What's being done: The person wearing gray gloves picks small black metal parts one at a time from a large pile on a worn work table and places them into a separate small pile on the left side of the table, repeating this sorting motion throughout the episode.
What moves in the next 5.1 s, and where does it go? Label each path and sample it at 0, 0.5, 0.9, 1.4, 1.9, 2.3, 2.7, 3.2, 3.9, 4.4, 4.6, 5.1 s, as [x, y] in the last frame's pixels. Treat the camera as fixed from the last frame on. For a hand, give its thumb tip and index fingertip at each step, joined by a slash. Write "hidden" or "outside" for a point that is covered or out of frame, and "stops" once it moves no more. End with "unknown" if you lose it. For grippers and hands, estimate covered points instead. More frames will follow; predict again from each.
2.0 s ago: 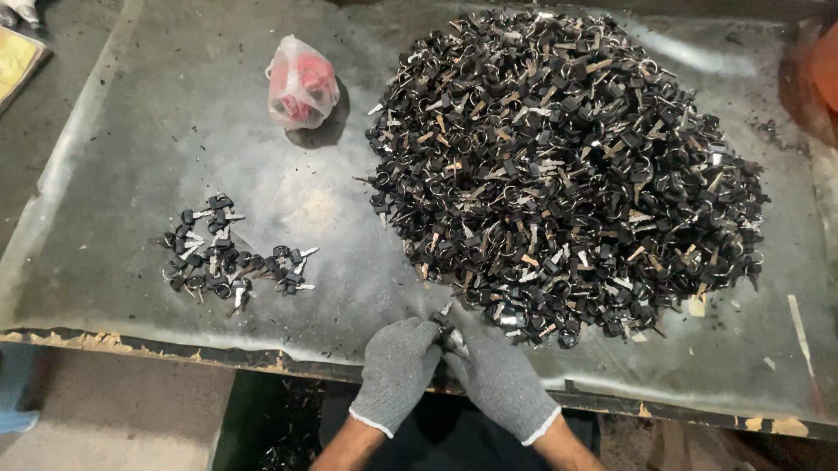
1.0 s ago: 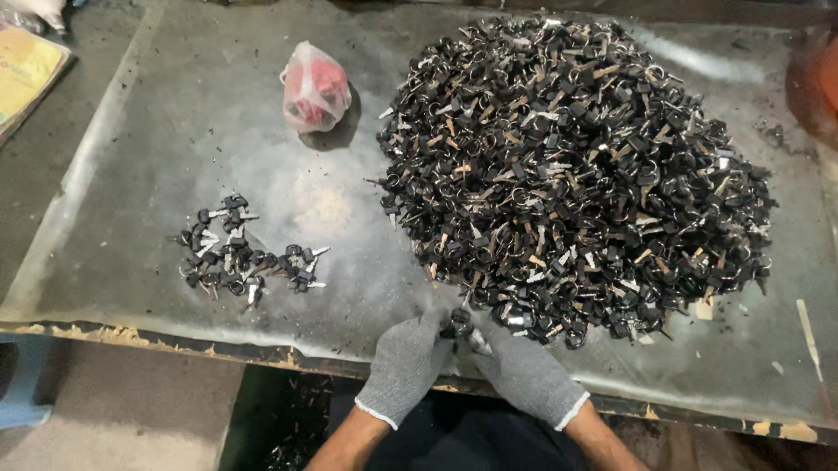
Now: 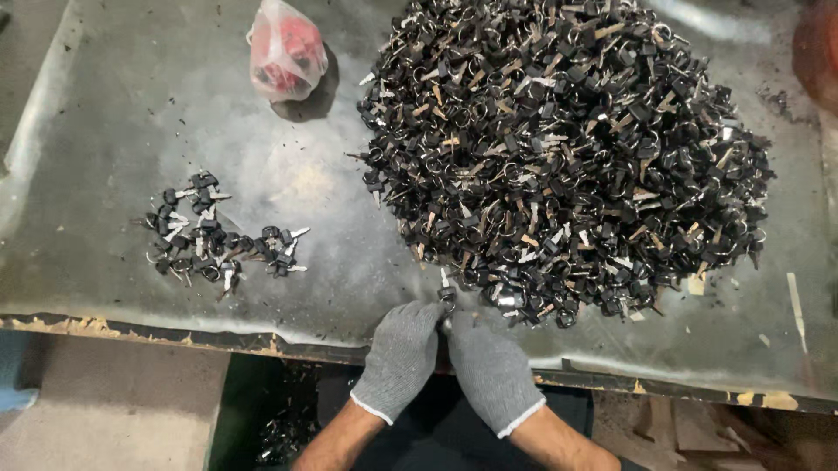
black-headed keys on a ring: [446, 297] [450, 314] [440, 311] [309, 268] [297, 256] stops
black-headed keys on a ring: hidden hidden hidden hidden [436, 299] [428, 300] [440, 310] [441, 307] [441, 308] [447, 319] [441, 319] [446, 330]
small metal hand tool: [448, 323] [465, 330] [457, 322] [461, 321] [456, 337] [465, 316] [446, 312] [450, 317] [443, 324] [447, 334] [450, 328] [467, 345]
left hand: [430, 331]/[439, 309] [435, 329]/[427, 325] [436, 333]/[430, 334] [432, 298]/[427, 287] [427, 304]/[412, 282] [421, 328]/[420, 292] [426, 326]/[428, 309] [424, 329]/[431, 313] [420, 335]/[433, 305] [431, 344]/[423, 339] [429, 344]/[422, 337] [428, 337]/[432, 315]
right hand: [462, 341]/[471, 330] [464, 347]/[474, 318] [450, 344]/[451, 290] [459, 334]/[472, 307] [458, 358]/[466, 334] [466, 336]/[474, 319] [457, 328]/[465, 301] [453, 337]/[457, 296] [443, 343]/[448, 323] [458, 347]/[471, 340] [437, 347]/[445, 297] [467, 367]/[477, 338]

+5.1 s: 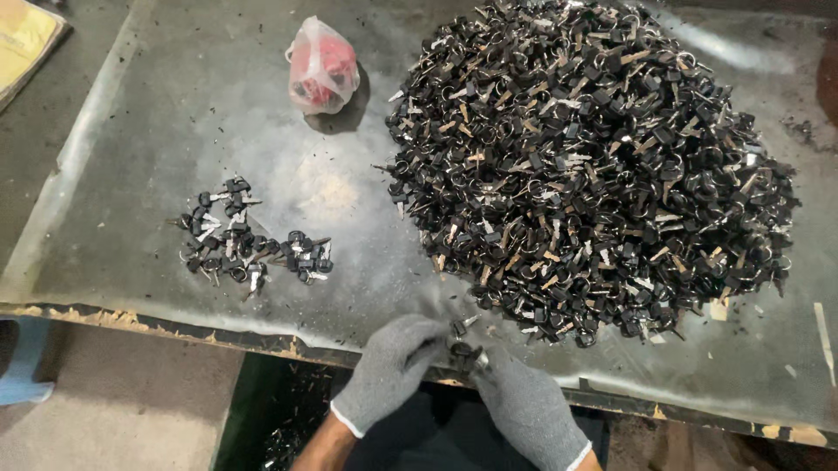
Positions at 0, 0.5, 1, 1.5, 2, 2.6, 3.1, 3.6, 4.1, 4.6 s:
black-headed keys on a ring: [461, 343] [467, 337] [459, 317] [456, 308] [455, 306] [455, 309] [455, 307] [459, 308] [460, 311] [463, 330]
small metal hand tool: [481, 360] [486, 346] [472, 342] [462, 332] [463, 328] [473, 325] [460, 331] [466, 339] [470, 336] [465, 355]
left hand: [443, 348]/[448, 326] [465, 340]/[444, 334] [447, 346]/[448, 330] [443, 347]/[447, 335] [442, 341]/[446, 328] [442, 340]/[445, 316] [442, 341]/[453, 317] [444, 346]/[456, 321] [452, 351]/[451, 335] [445, 362]/[457, 337]
right hand: [480, 382]/[491, 353] [484, 367]/[500, 332] [471, 363]/[482, 309] [477, 346]/[480, 337] [469, 340]/[470, 301] [471, 340]/[473, 322] [469, 359]/[473, 337] [475, 356]/[483, 312] [478, 357]/[485, 306] [477, 371]/[483, 361]

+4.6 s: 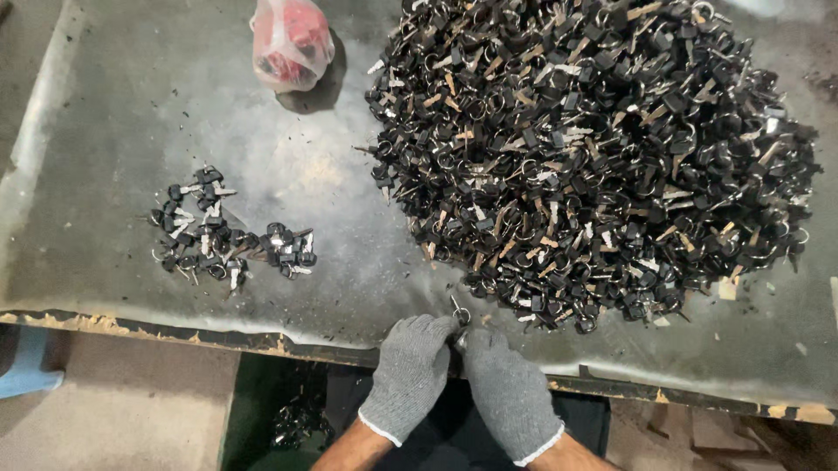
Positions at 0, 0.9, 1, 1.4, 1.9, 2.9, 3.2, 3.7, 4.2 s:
black-headed keys on a ring: [460, 315] [224, 283] [203, 301] stops
small metal hand tool: [462, 340] [470, 323] [473, 327] [474, 330] [469, 336] [465, 325] [464, 321] [475, 318] [466, 321]
left hand: [441, 350]/[452, 324] [461, 300]/[468, 279] [469, 302]/[467, 290] [448, 327]/[456, 314] [456, 324]/[442, 304] [440, 334]/[445, 308] [440, 322]/[439, 308] [443, 327]/[432, 302] [443, 329]/[445, 316]
right hand: [475, 356]/[481, 346] [468, 339]/[478, 293] [471, 343]/[477, 300] [473, 351]/[482, 310] [462, 353]/[473, 298] [469, 334]/[472, 326] [491, 339]/[483, 305] [471, 332]/[472, 316] [477, 338]/[476, 283]

